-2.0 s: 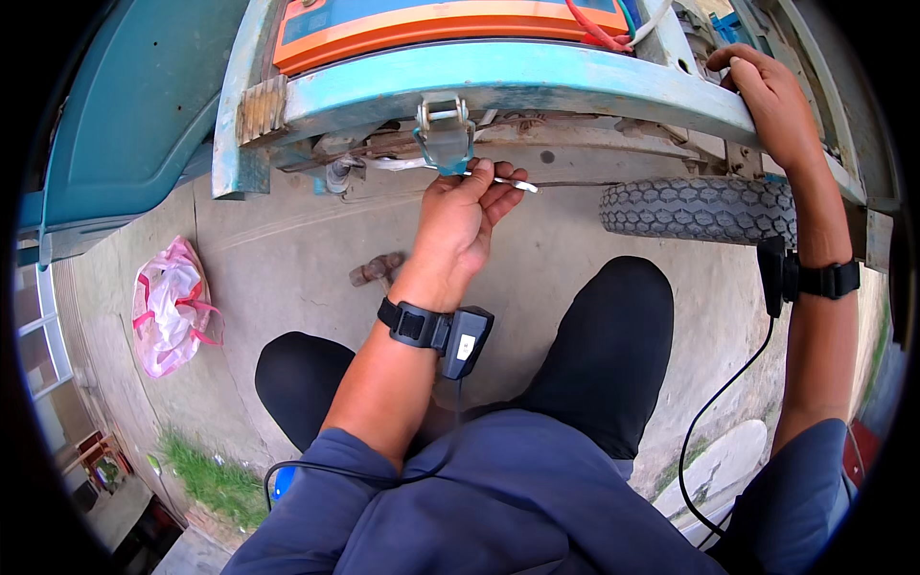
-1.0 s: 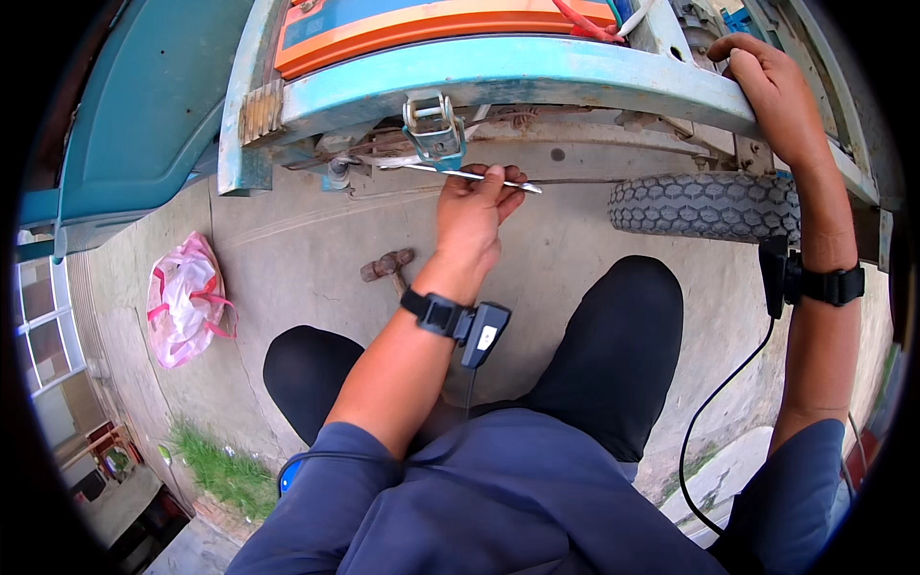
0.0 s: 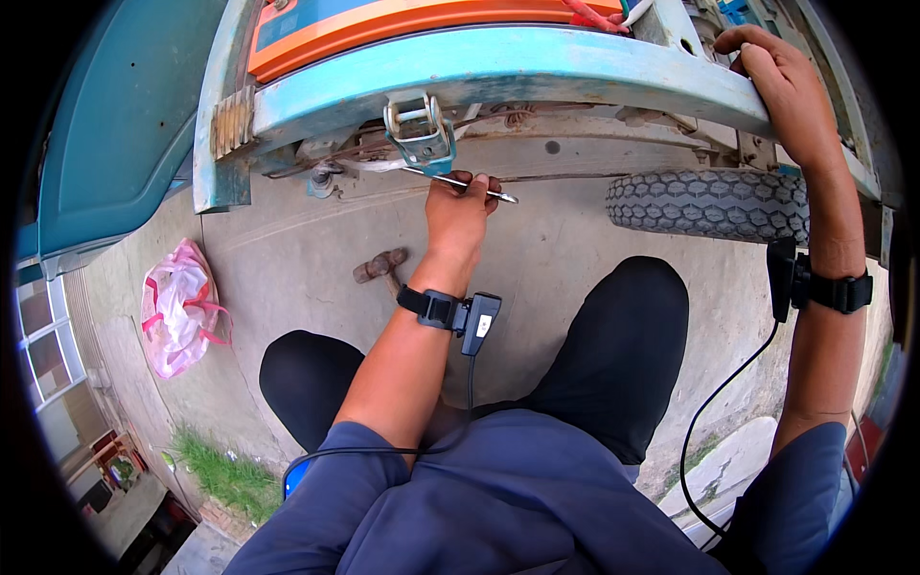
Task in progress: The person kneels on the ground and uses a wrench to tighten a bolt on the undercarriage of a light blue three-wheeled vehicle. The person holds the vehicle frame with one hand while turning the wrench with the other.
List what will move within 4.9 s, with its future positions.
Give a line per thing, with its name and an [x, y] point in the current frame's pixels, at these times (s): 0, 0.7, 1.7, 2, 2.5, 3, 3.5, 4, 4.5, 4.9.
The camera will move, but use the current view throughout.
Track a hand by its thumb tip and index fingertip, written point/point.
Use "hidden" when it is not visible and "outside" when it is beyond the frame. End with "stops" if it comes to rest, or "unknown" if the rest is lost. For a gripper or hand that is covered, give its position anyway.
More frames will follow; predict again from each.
silver combination wrench: [460, 184] [477, 180] [474, 169] [462, 192] [447, 178] [450, 177] [456, 177] stops
left hand: [481, 177]/[476, 178] [486, 169]/[484, 170] [454, 154]/[472, 154] [478, 179]/[487, 181] [484, 175]/[480, 178] [485, 179]/[475, 179] [492, 178]/[481, 179] [499, 176]/[489, 175] [499, 167]/[500, 170] [501, 175]/[494, 176]
right hand: [750, 53]/[726, 48] [749, 52]/[727, 48] [745, 53]/[725, 49] [747, 53]/[726, 49] [747, 46]/[725, 39] [631, 8]/outside [345, 112]/[386, 33] [342, 115]/[341, 50] [350, 103]/[341, 49] [348, 101]/[338, 47]

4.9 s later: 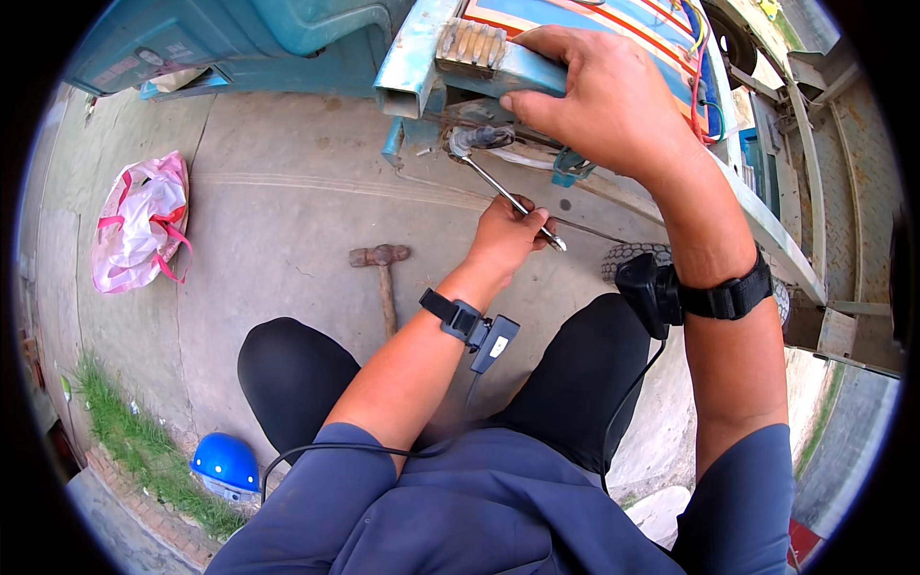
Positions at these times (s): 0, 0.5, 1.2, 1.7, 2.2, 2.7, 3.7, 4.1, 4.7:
silver combination wrench: [507, 197] [504, 195] [515, 195] [523, 194] [524, 185] [530, 184] [499, 199] [509, 196] [525, 195]
left hand: [542, 210]/[534, 210] [532, 207]/[523, 203] [541, 201]/[534, 199] [551, 197]/[546, 196] [534, 175]/[551, 179] [538, 174]/[558, 178] [523, 211]/[514, 206] [538, 206]/[529, 203] [547, 196]/[551, 201]
right hand: [532, 94]/[530, 49] [515, 101]/[525, 48] stops

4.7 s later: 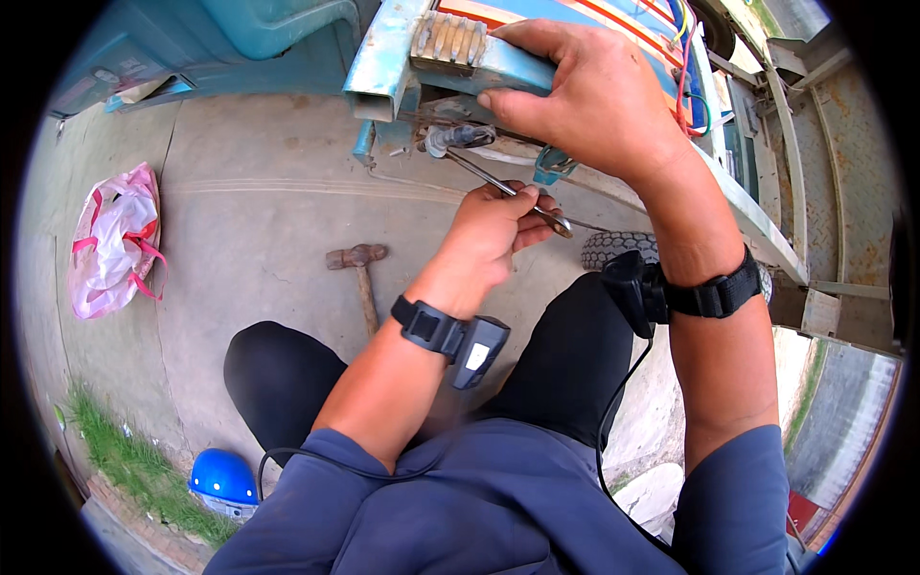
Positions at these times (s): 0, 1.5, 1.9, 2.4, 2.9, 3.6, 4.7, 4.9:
silver combination wrench: [506, 188] [508, 185] [478, 198] [406, 205] [381, 164] [373, 163] [446, 219] [453, 215]
left hand: [529, 189]/[533, 194] [517, 176]/[531, 184] [501, 189]/[513, 197] [396, 234]/[388, 224] [349, 180]/[338, 173] [359, 177]/[341, 173] [459, 213]/[461, 223] [464, 202]/[467, 211]

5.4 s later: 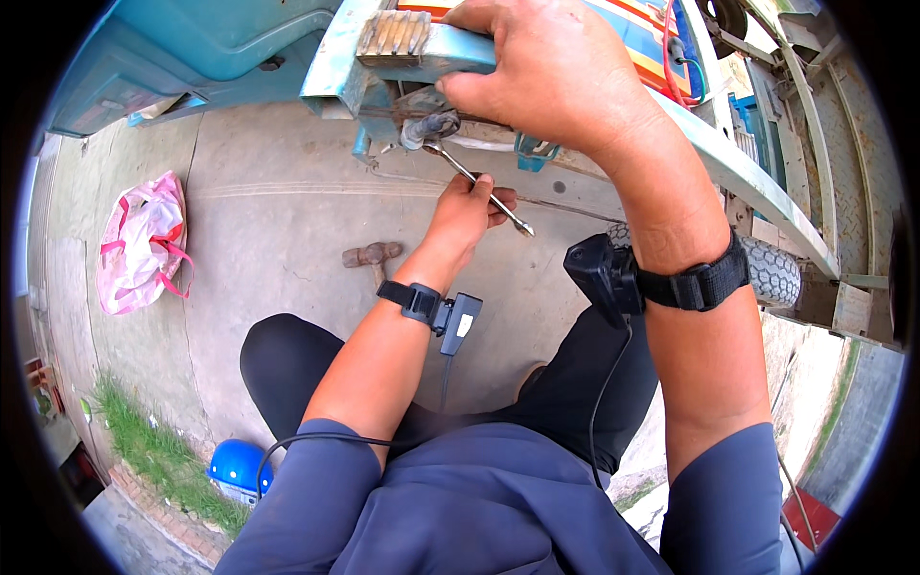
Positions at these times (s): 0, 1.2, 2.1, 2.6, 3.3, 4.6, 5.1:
silver combination wrench: [482, 188] [509, 177] [501, 174] stops
teal metal toggle latch: [535, 152] [535, 152] [535, 152] [535, 152] [536, 138] hidden [547, 94]
left hand: [486, 175]/[494, 183] [558, 188]/[561, 193] [519, 172]/[546, 188] [522, 175]/[547, 188] [519, 176]/[553, 180] [522, 180]/[548, 187] [522, 182]/[546, 189]
right hand: [478, 75]/[480, 40] [475, 77]/[466, 32] [477, 78]/[471, 31] [520, 62]/[528, 11] [549, 169]/[526, 59] [581, 85]/[592, 21] [572, 83]/[570, 42]

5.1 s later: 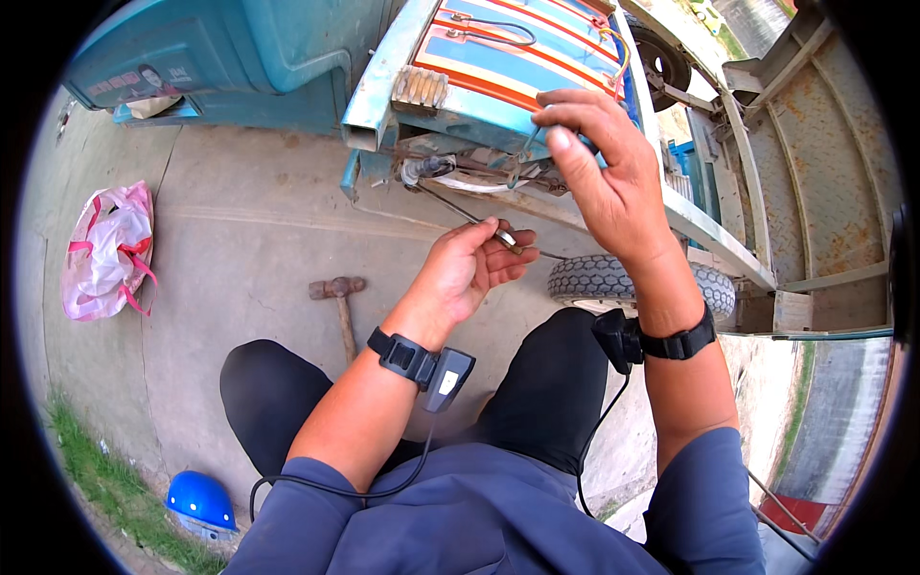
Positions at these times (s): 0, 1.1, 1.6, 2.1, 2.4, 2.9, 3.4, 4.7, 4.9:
teal metal toggle latch: [535, 147] [556, 147] [557, 140] [555, 141] [555, 138] [530, 162] [530, 162] [519, 166] [520, 166]
right hand: [549, 139]/[550, 109] [545, 109]/[543, 111] [541, 106]/[541, 112] [540, 107]/[539, 114] [540, 108]/[539, 115] [550, 109]/[546, 110] [524, 210]/[530, 105] [524, 182]/[521, 102] [524, 182]/[525, 103]

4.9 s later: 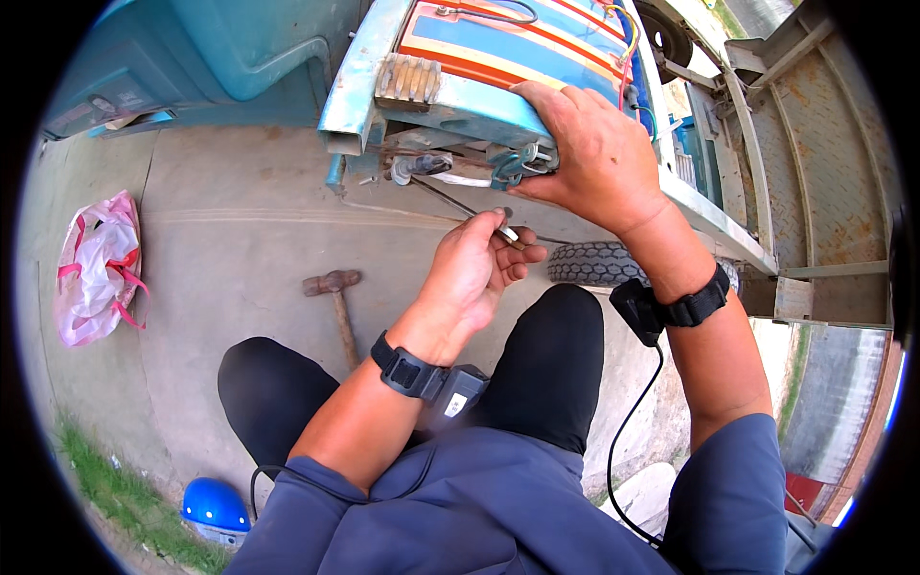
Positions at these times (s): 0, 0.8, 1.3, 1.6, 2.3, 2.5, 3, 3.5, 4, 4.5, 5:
silver combination wrench: [466, 210] [462, 216] [466, 230] [453, 226] [451, 213] [449, 213] [449, 211] [456, 204] [467, 206] [478, 203] [468, 202]
left hand: [496, 212]/[511, 223] [489, 219]/[507, 231] [500, 228]/[518, 236] [496, 244]/[500, 245] [492, 226]/[496, 227] [490, 225]/[492, 226] [490, 222]/[490, 226] [502, 213]/[510, 218] [509, 213]/[520, 219] [503, 202]/[520, 212] [471, 192]/[490, 203]

